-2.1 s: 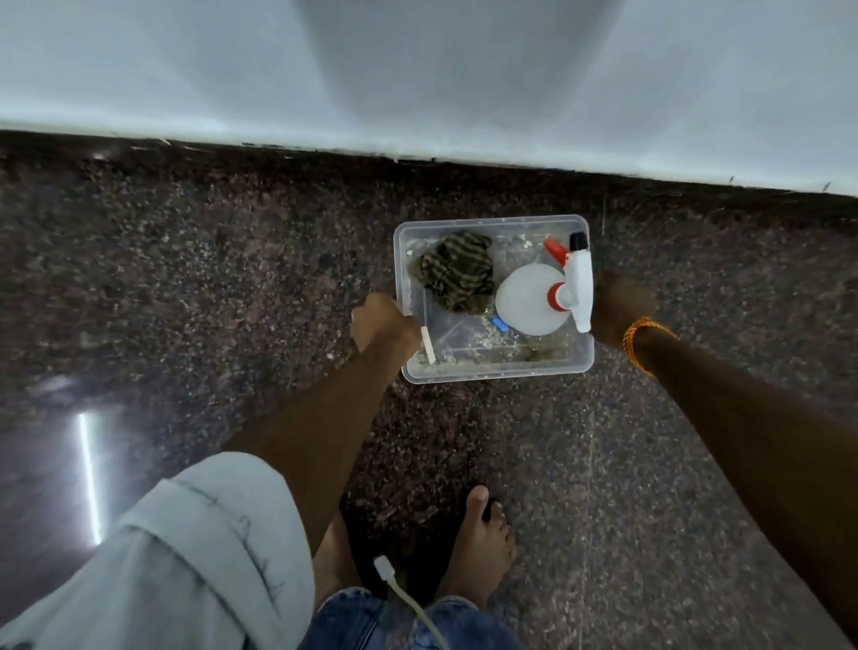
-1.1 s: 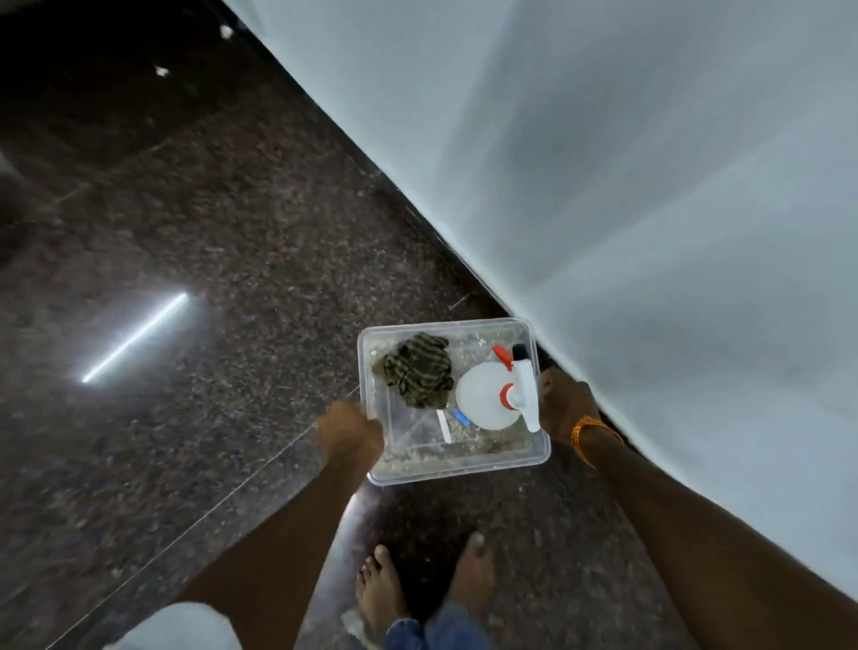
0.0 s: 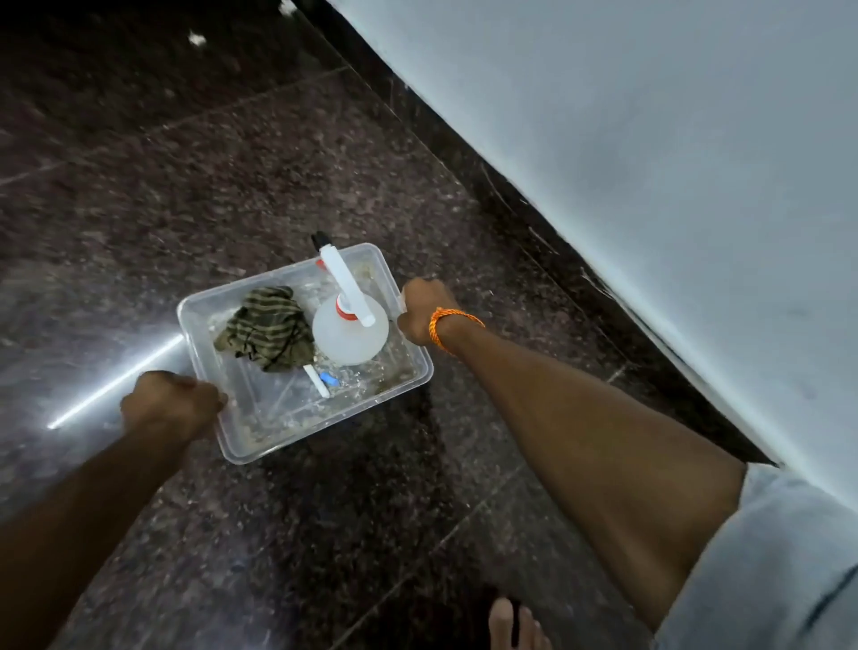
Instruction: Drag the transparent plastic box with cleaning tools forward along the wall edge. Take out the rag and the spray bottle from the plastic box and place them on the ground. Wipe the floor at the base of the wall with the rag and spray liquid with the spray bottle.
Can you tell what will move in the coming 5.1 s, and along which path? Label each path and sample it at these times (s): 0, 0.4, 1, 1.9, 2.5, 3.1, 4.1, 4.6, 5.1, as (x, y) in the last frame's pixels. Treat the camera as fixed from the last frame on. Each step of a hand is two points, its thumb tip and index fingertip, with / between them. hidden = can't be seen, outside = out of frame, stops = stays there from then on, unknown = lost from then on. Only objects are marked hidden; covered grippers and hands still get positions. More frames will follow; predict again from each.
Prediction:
transparent plastic box: (306, 352) (268, 320) (291, 326) (375, 228) stops
green striped rag: (268, 328) (236, 303) (258, 317) (265, 317) (266, 306) (385, 164) (501, 189) (512, 214) (510, 219)
white spray bottle with red trigger: (349, 316) (309, 279) (324, 289) (324, 291) (320, 271) (520, 267) (565, 312) stops
left hand: (233, 398)/(214, 401) (200, 367)/(191, 369) (227, 380)/(220, 381) (292, 350)/(255, 283) (271, 317)/(276, 273) (376, 172)/(366, 140) (507, 195)/(489, 193) (519, 215)/(502, 204) (511, 222)/(504, 212)
right hand: (405, 317)/(410, 306) (360, 273)/(367, 262) (375, 285)/(378, 283) (321, 317)/(313, 222) (280, 232)/(288, 220) (480, 222)/(484, 214) (539, 254)/(551, 262) (537, 257)/(547, 264) (538, 262)/(552, 271)

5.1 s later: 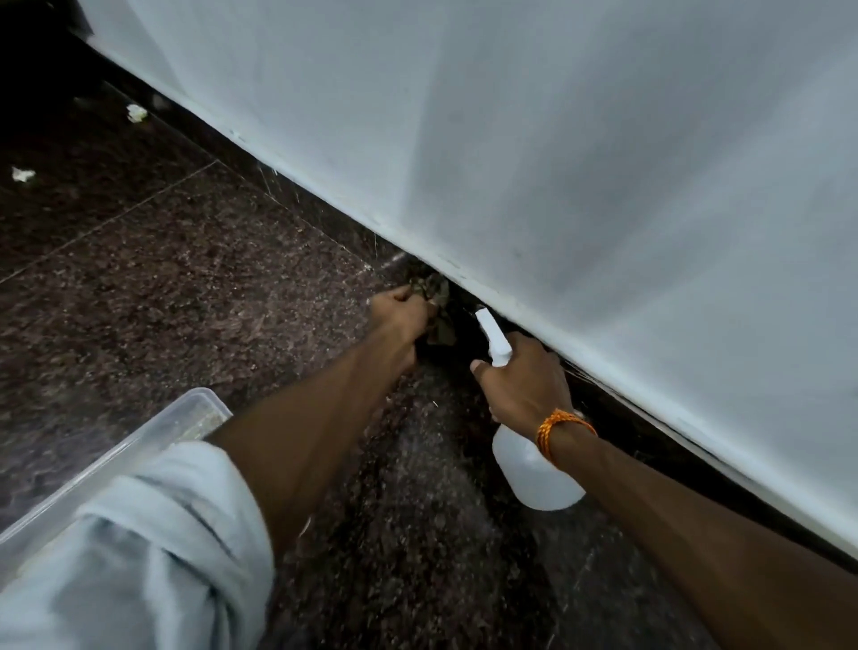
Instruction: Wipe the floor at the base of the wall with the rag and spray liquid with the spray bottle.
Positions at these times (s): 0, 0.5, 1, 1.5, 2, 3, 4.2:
green striped rag: (432, 303) (455, 313) (488, 344) (493, 347) (495, 375) (630, 438) (685, 483)
white spray bottle with red trigger: (527, 433) (568, 471) (609, 481) (629, 510) (657, 543) (767, 630) outside
left hand: (434, 308)/(424, 294) (454, 322)/(446, 309) (457, 330)/(444, 335) (482, 328)/(471, 327) (473, 359)/(466, 351) (614, 411)/(589, 412) (661, 442)/(632, 439)
right hand: (476, 362)/(497, 371) (509, 391)/(529, 396) (552, 396)/(565, 395) (571, 423)/(583, 420) (589, 452)/(606, 464) (684, 510)/(690, 506) (743, 564)/(772, 576)

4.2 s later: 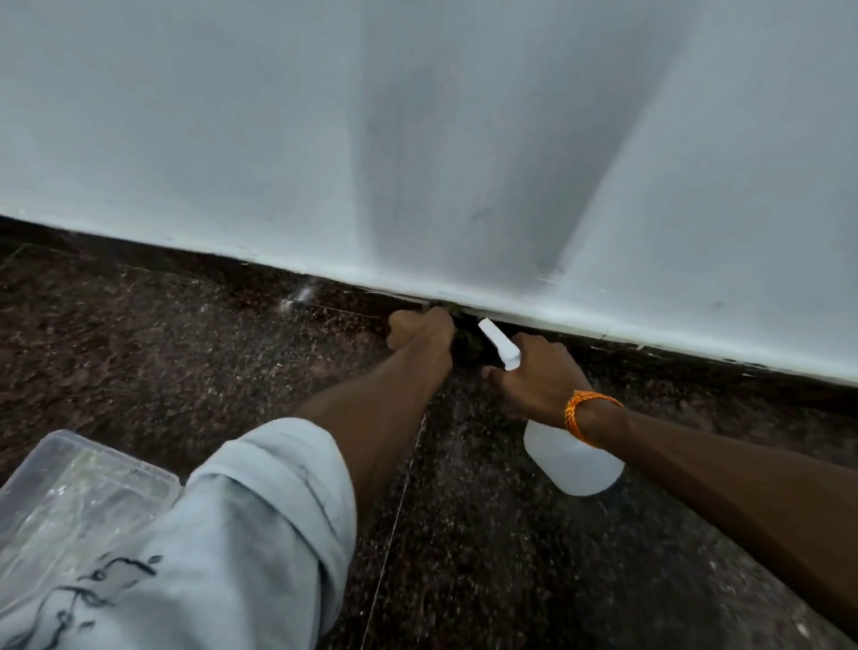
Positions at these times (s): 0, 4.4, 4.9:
green striped rag: (463, 335) hidden outside
white spray bottle with red trigger: (559, 429) outside outside
right hand: (484, 365)/(508, 365) outside outside

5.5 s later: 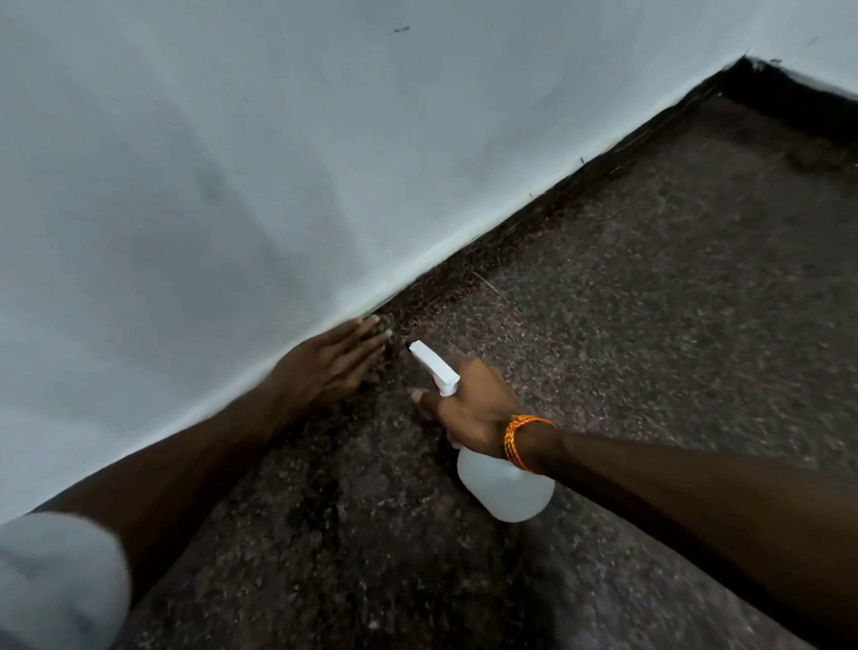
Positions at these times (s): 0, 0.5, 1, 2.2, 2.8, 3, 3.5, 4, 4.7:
green striped rag: (375, 344) (388, 335) (409, 324) (469, 263) (479, 271) (470, 277) (497, 261) (501, 258) (527, 238)
white spray bottle with red trigger: (492, 450) (546, 412) (597, 359) (593, 347) (601, 344) (600, 336) (605, 318) (662, 288) (680, 243)
left hand: (362, 353)/(378, 334) (384, 350)/(388, 330) (411, 340)/(413, 311) (469, 273)/(469, 261) (461, 271)/(474, 258) (449, 282)/(468, 266) (480, 268)/(500, 249) (479, 260)/(494, 243) (526, 236)/(519, 228)
right hand: (413, 390)/(437, 394) (459, 358)/(484, 361) (518, 318)/(540, 320) (528, 295)/(553, 303) (545, 289)/(565, 306) (547, 277)/(565, 306) (564, 258)/(578, 277) (600, 236)/(613, 246) (613, 212)/(633, 220)

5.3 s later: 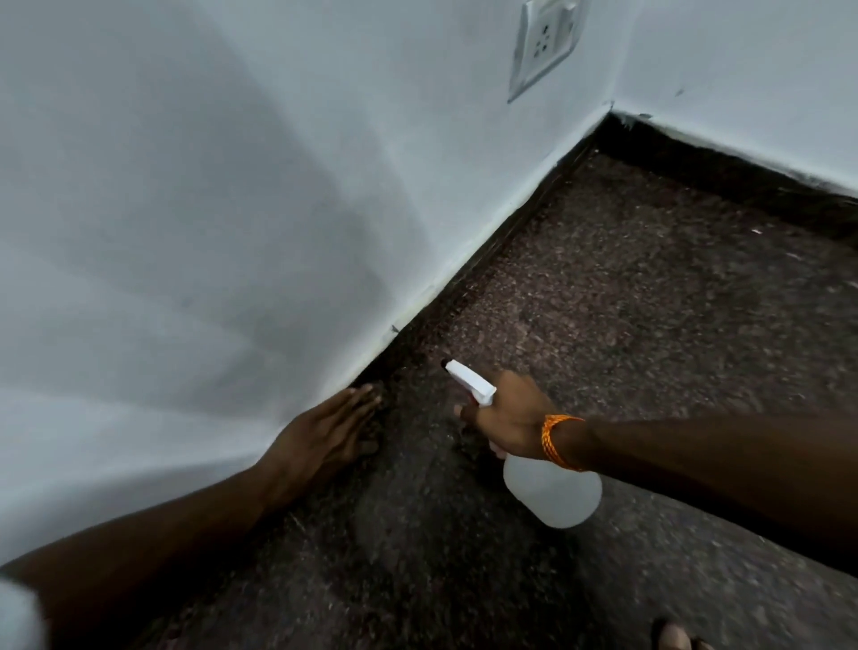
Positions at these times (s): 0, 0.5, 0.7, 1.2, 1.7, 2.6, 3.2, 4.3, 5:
green striped rag: (366, 418) (382, 403) (386, 403) (425, 359) (438, 347) (468, 307) (482, 295) (519, 250) (559, 199)
white spray bottle with red trigger: (538, 461) (539, 445) (536, 447) (548, 419) (568, 383) (631, 297) (640, 298) (636, 261) (633, 243)
left hand: (362, 426)/(357, 397) (367, 409)/(380, 380) (370, 412)/(382, 380) (409, 361)/(423, 336) (410, 356)/(430, 328) (448, 311)/(447, 293) (465, 297)/(461, 275) (502, 260)/(500, 234) (555, 207)/(569, 185)
right hand: (458, 403)/(481, 420) (463, 388)/(490, 400) (463, 386)/(486, 401) (492, 353)/(510, 375) (509, 324)/(529, 340) (556, 267)/(583, 268) (570, 263)/(602, 272) (589, 212)/(602, 233) (591, 198)/(605, 208)

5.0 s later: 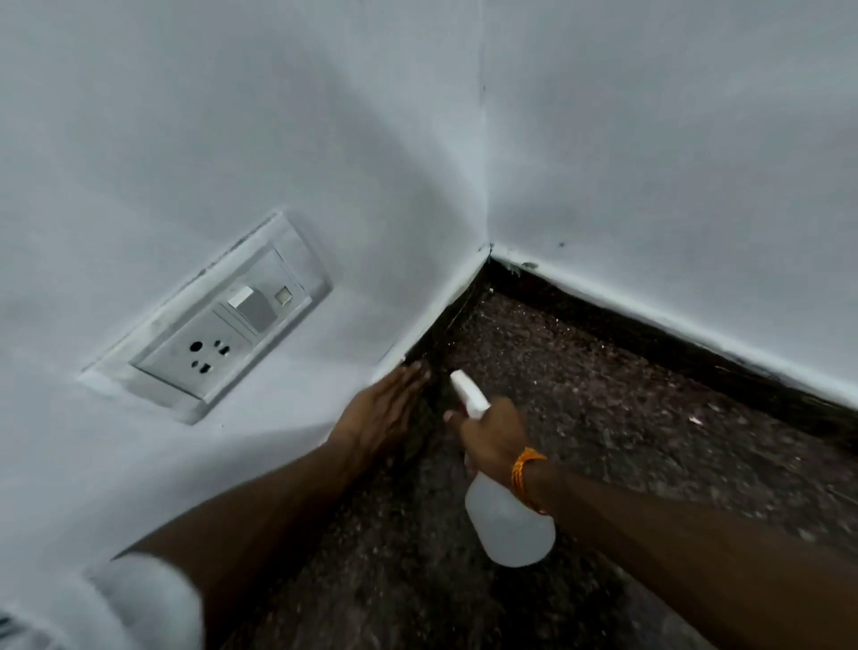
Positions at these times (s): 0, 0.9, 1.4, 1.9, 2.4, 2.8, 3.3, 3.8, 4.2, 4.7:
green striped rag: (417, 399) (445, 373) (491, 320) (496, 310) (534, 311) (504, 324) (561, 311) (608, 334) (615, 352) (624, 359)
white spray bottle with red trigger: (501, 488) (533, 462) (547, 467) (563, 463) (595, 477) (603, 471) (696, 504) (668, 494) (738, 534) (747, 531)
left hand: (411, 412)/(431, 376) (414, 375)/(414, 352) (482, 317)/(490, 295) (483, 302)/(479, 292) (525, 292)/(518, 297) (477, 315)/(458, 323) (556, 310)/(557, 313) (597, 318)/(591, 323) (594, 353)/(609, 323) (580, 366)/(620, 348)
right hand: (447, 412)/(466, 427) (497, 377)/(504, 406) (511, 384)/(521, 408) (529, 380)/(540, 404) (562, 387)/(572, 413) (565, 375)/(577, 393) (659, 401)/(674, 429) (638, 399)/(649, 425) (697, 423)/(719, 446) (700, 428)/(724, 447)

